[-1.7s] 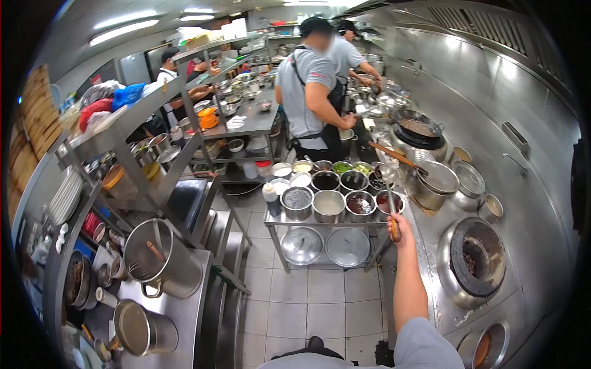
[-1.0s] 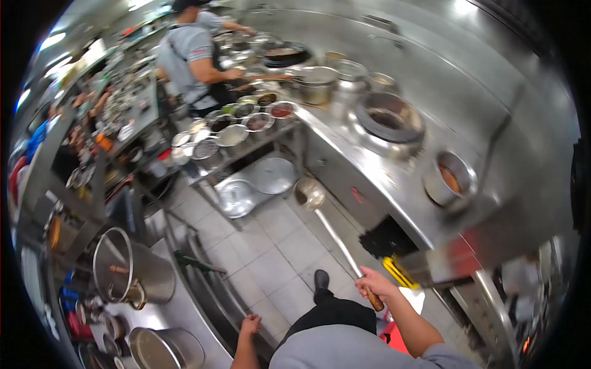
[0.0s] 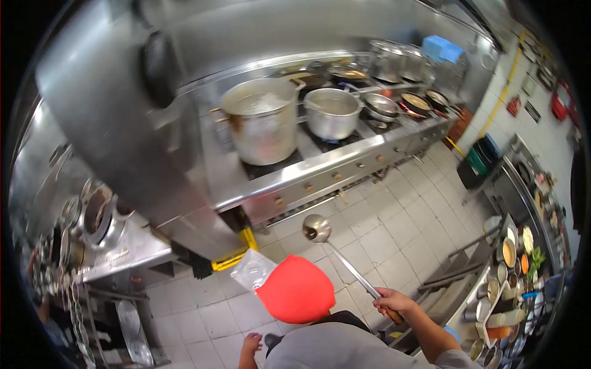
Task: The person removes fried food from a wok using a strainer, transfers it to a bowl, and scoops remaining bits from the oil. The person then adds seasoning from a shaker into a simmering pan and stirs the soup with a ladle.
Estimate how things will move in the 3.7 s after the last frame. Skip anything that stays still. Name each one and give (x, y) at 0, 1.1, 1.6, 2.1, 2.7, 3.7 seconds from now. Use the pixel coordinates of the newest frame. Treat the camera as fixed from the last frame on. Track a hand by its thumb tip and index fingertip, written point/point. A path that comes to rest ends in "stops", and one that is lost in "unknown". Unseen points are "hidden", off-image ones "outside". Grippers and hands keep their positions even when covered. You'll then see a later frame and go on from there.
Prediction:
long steel ladle with wooden handle: (349, 267) (459, 168) (440, 107) (441, 106) (442, 106) (436, 109)
left hand: (262, 333)/(260, 333) (361, 229)/(356, 232) (369, 190)/(365, 192) (403, 218)/(400, 223) (415, 201)/(410, 206) (402, 208)/(399, 213)
right hand: (374, 302)/(370, 296) (465, 184)/(463, 183) (448, 114)/(447, 113) (453, 106)/(450, 108) (452, 105)/(450, 106) (444, 115)/(441, 109)

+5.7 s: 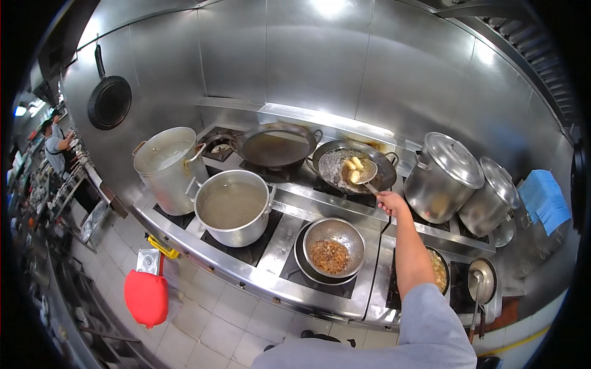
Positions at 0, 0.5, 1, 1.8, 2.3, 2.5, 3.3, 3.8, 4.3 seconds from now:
mesh strainer with wooden handle: hidden hidden (349, 204) (331, 267) stops

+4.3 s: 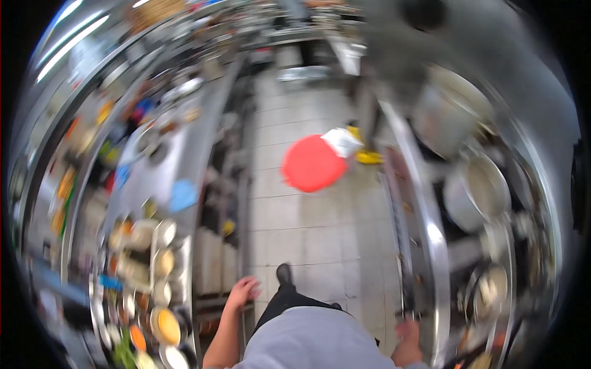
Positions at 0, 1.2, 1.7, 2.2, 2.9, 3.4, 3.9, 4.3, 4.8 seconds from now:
mesh strainer with wooden handle: (489, 297) hidden hidden hidden (483, 307) (486, 309) (470, 312) (492, 314) (491, 315)
steel mixing bowl: hidden hidden hidden (155, 157) (286, 172) (438, 276) (453, 279) (440, 281) (263, 168)

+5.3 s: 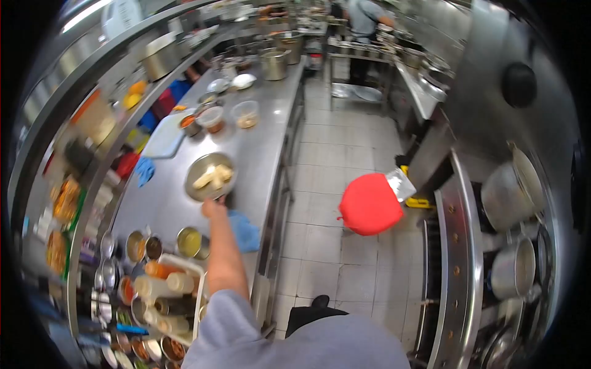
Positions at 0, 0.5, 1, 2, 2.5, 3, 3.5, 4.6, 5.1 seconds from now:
mesh strainer with wooden handle: (498, 367) outside hidden (533, 319) hidden (530, 337) (534, 319) (491, 358) (493, 354)

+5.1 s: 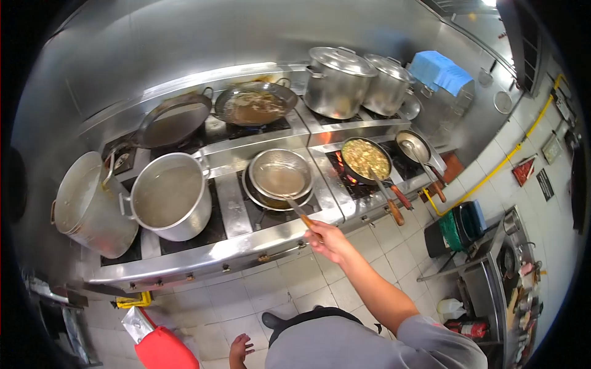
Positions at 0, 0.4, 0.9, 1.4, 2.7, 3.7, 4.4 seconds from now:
long steel ladle with wooden handle: (383, 191) (383, 191) (398, 180) (404, 175) (412, 183) (394, 180) (413, 177)
left hand: (247, 334)/(245, 332) (286, 348)/(283, 347) (353, 277)/(351, 278) (394, 191)/(394, 191) (399, 199)/(390, 196) (398, 204)/(389, 199) (396, 204)/(386, 200)
right hand: (314, 223)/(308, 221) (390, 223)/(374, 223) (413, 186)/(411, 188) (424, 200)/(423, 184) (439, 203)/(428, 195) (418, 198)/(410, 190) (440, 197)/(429, 187)

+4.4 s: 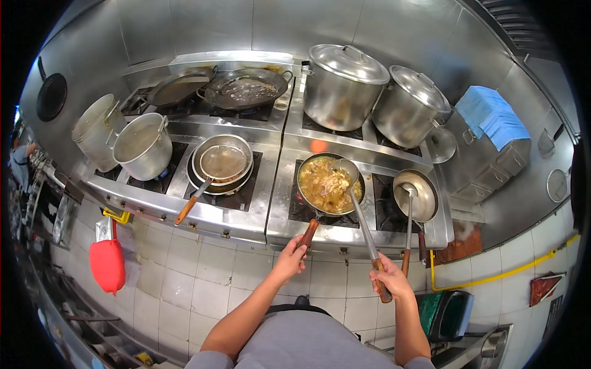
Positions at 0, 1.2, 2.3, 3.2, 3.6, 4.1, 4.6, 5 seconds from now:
long steel ladle with wooden handle: (363, 227) (358, 236) (352, 227) (371, 217) (370, 221) (368, 236) (362, 226) hidden
left hand: (305, 245)/(303, 235) (303, 244)/(301, 234) (305, 244)/(303, 234) (303, 245)/(302, 235) (303, 245)/(303, 236) (295, 248)/(296, 244) (222, 331)/(223, 327) (185, 361)/(186, 355)
right hand: (371, 272)/(370, 251) (377, 265)/(368, 258) (355, 256)/(354, 246) (381, 262)/(385, 238) (384, 262)/(387, 240) (384, 265)/(378, 258) (368, 268)/(374, 244) (351, 236)/(356, 227)

